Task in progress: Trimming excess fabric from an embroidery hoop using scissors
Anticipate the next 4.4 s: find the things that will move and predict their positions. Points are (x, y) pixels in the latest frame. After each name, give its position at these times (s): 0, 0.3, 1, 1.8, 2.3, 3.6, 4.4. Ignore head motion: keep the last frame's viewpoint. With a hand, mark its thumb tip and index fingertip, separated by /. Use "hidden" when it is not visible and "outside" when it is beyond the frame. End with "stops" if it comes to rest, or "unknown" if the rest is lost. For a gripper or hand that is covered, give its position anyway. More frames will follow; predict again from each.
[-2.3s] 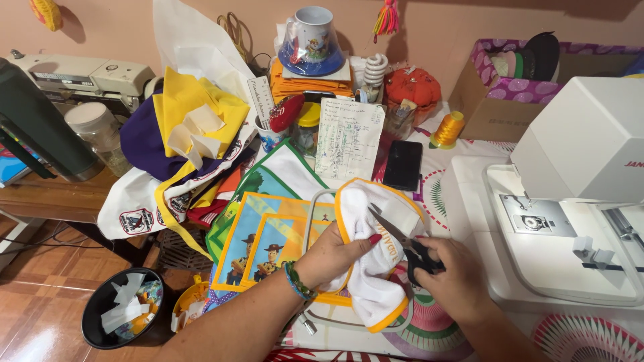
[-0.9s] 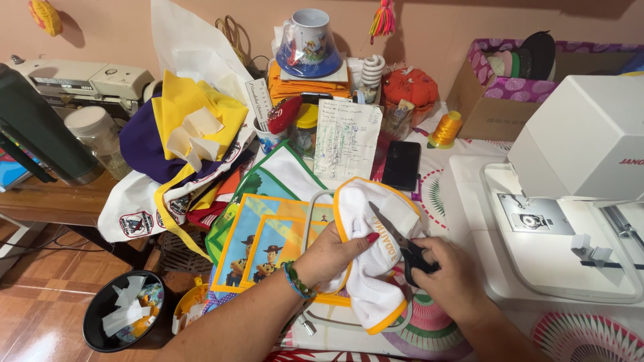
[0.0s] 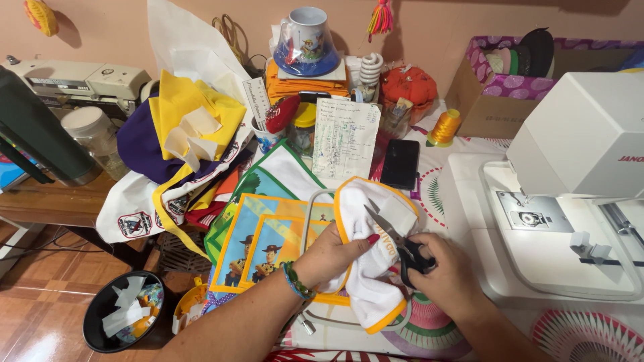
white cartoon bib with yellow trim: (374, 251) (374, 252) (361, 262) (314, 251) (314, 251) (343, 268) (319, 301)
black-handled scissors: (401, 243) (402, 243) (431, 245) (432, 253) hidden (416, 270) (380, 326)
white stabilizer scrap: hidden hidden (395, 226) (101, 305) (180, 316) hidden hidden
left hand: (374, 239)/(384, 228) (375, 240)/(385, 228) (390, 243)/(392, 205) (115, 293)/(116, 288) (204, 316)/(194, 309) (339, 273)/(349, 269) (303, 257)/(290, 254)
right hand: (409, 270)/(412, 240) (415, 268)/(413, 241) (413, 269)/(426, 237) (418, 237)/(413, 247) (438, 240)/(435, 245) (394, 297)/(418, 257) (349, 348)/(363, 319)

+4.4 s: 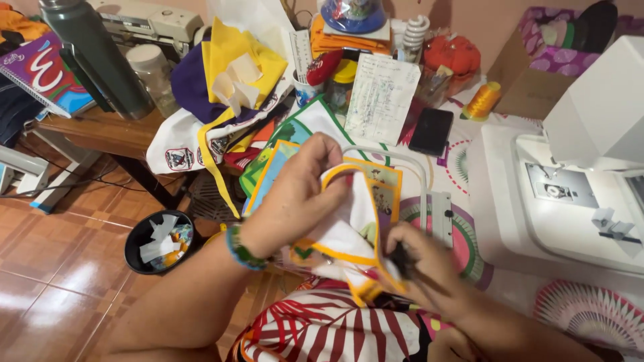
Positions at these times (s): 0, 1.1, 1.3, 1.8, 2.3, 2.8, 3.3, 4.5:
white cartoon bib with yellow trim: (350, 229) (340, 212) (343, 206) stops
black-handled scissors: (402, 261) (455, 188) (450, 215) (443, 244) (419, 227) (424, 221) (414, 215) (402, 174)
left hand: (346, 178)/(337, 171) (358, 209)/(366, 198) (371, 202)/(388, 198) (385, 194)/(383, 191) (392, 181)/(384, 182) (393, 177)/(386, 178) (392, 178)/(386, 179) (293, 271)/(281, 286)
right hand: (372, 276)/(388, 253) (440, 202)/(433, 175) (457, 213)/(435, 207) (457, 270)/(451, 241) (430, 254)/(441, 228) (433, 247)/(445, 227) (421, 239)/(434, 216) (406, 197)/(412, 173)

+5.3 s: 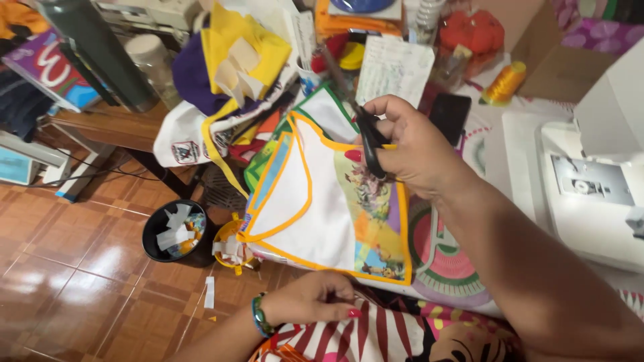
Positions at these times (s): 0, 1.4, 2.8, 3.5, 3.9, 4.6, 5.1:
white cartoon bib with yellow trim: (330, 206) (371, 137) (365, 137) stops
black-handled scissors: (360, 119) (440, 170) (406, 187) (407, 187) (409, 188) stops
left hand: (354, 314)/(339, 311) (354, 129)/(345, 138) (354, 128)/(356, 124) (356, 127)/(358, 125) (356, 128)/(360, 125) (348, 129)/(348, 129) (352, 133)/(350, 135)
right hand: (356, 156)/(362, 121) (453, 195)/(455, 161) (403, 217)/(395, 184) (400, 217)/(399, 183) (410, 223)/(400, 198) (416, 224)/(402, 198) (417, 223)/(402, 197)

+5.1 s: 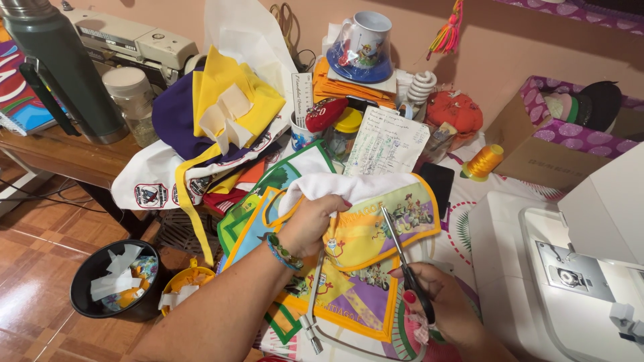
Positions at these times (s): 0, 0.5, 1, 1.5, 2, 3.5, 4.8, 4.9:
black-handled scissors: (406, 266) (406, 266) (412, 262) (409, 266) (390, 285) (389, 278) stops
left hand: (349, 206)/(347, 209) (350, 207)/(347, 207) (352, 208)/(346, 209) (356, 193)/(364, 184) (353, 189)/(363, 178) (367, 206)/(377, 197) (363, 201)/(374, 189) (362, 200)/(371, 183)
right hand: (411, 310)/(395, 277) (409, 304)/(398, 274) (407, 301)/(399, 276) (404, 303)/(397, 280) (393, 317)/(381, 300) (386, 316)/(380, 282) (390, 304)/(384, 281) (387, 308)/(388, 280)

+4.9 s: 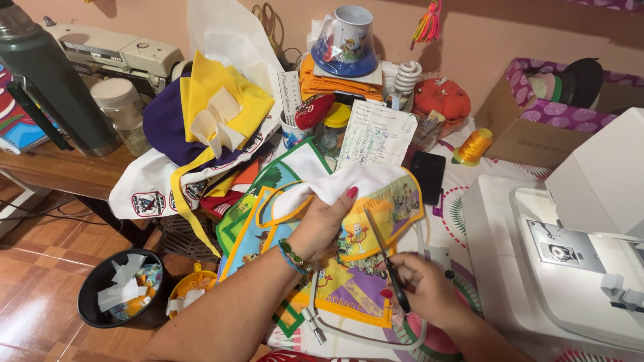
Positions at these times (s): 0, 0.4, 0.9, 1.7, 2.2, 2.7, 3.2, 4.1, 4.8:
white cartoon bib with yellow trim: (355, 204) (359, 193) (360, 186) (346, 182) (353, 190) (348, 187) (336, 193) (338, 195) (339, 197)
black-handled scissors: (387, 261) (387, 274) (388, 280) stops
small purple lighter: (442, 205) (442, 205) (442, 205) hidden hidden (382, 227) (383, 228) (374, 231) (382, 226)
left hand: (353, 191)/(362, 174) (351, 189)/(354, 180) (354, 193)/(350, 177) (346, 189)/(335, 181) (352, 194)/(347, 179) (331, 198)/(340, 175) (336, 229)/(345, 210) (339, 232)/(349, 215) (335, 235)/(347, 219)
right hand: (387, 294)/(386, 267) (412, 291)/(414, 276) (555, 280)/(554, 269) (439, 197)/(440, 191) (450, 195)/(455, 182) (386, 201)/(366, 223) (388, 212)/(385, 236) (379, 218)/(366, 216) (389, 210)/(375, 218)

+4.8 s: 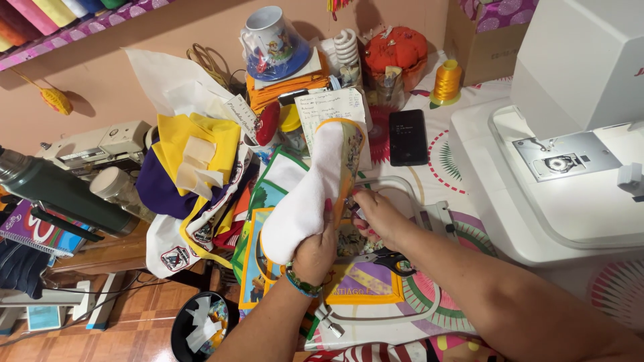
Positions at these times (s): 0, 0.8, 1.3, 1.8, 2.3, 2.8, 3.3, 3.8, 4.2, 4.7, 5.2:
white cartoon bib with yellow trim: (317, 194) (318, 190) (321, 190) (321, 192) (333, 192) (337, 196) (338, 195) (342, 194) (337, 206) (315, 190) (324, 192)
small purple lighter: (356, 209) (369, 193) (368, 197) (373, 189) (396, 156) (404, 158) (409, 156) (417, 153) (409, 158) (384, 183) (362, 205)
left hand: (327, 230)/(333, 211) (321, 231)/(330, 213) (322, 237)/(334, 220) (320, 235)/(334, 221) (319, 201)/(324, 187) (314, 193)/(314, 180) (323, 193)/(321, 180) (341, 216)/(326, 186) (352, 223)/(333, 193) (327, 204)/(329, 198) (338, 215)/(338, 199)
right hand: (354, 193)/(347, 203) (366, 179)/(374, 204) (364, 180)/(365, 200) (371, 176)/(365, 183) (382, 148)/(390, 155) (377, 154)/(391, 159) (385, 146)/(397, 154) (392, 143)/(402, 152) (386, 150)/(391, 157) (370, 170)/(368, 186) (357, 192)/(358, 208)

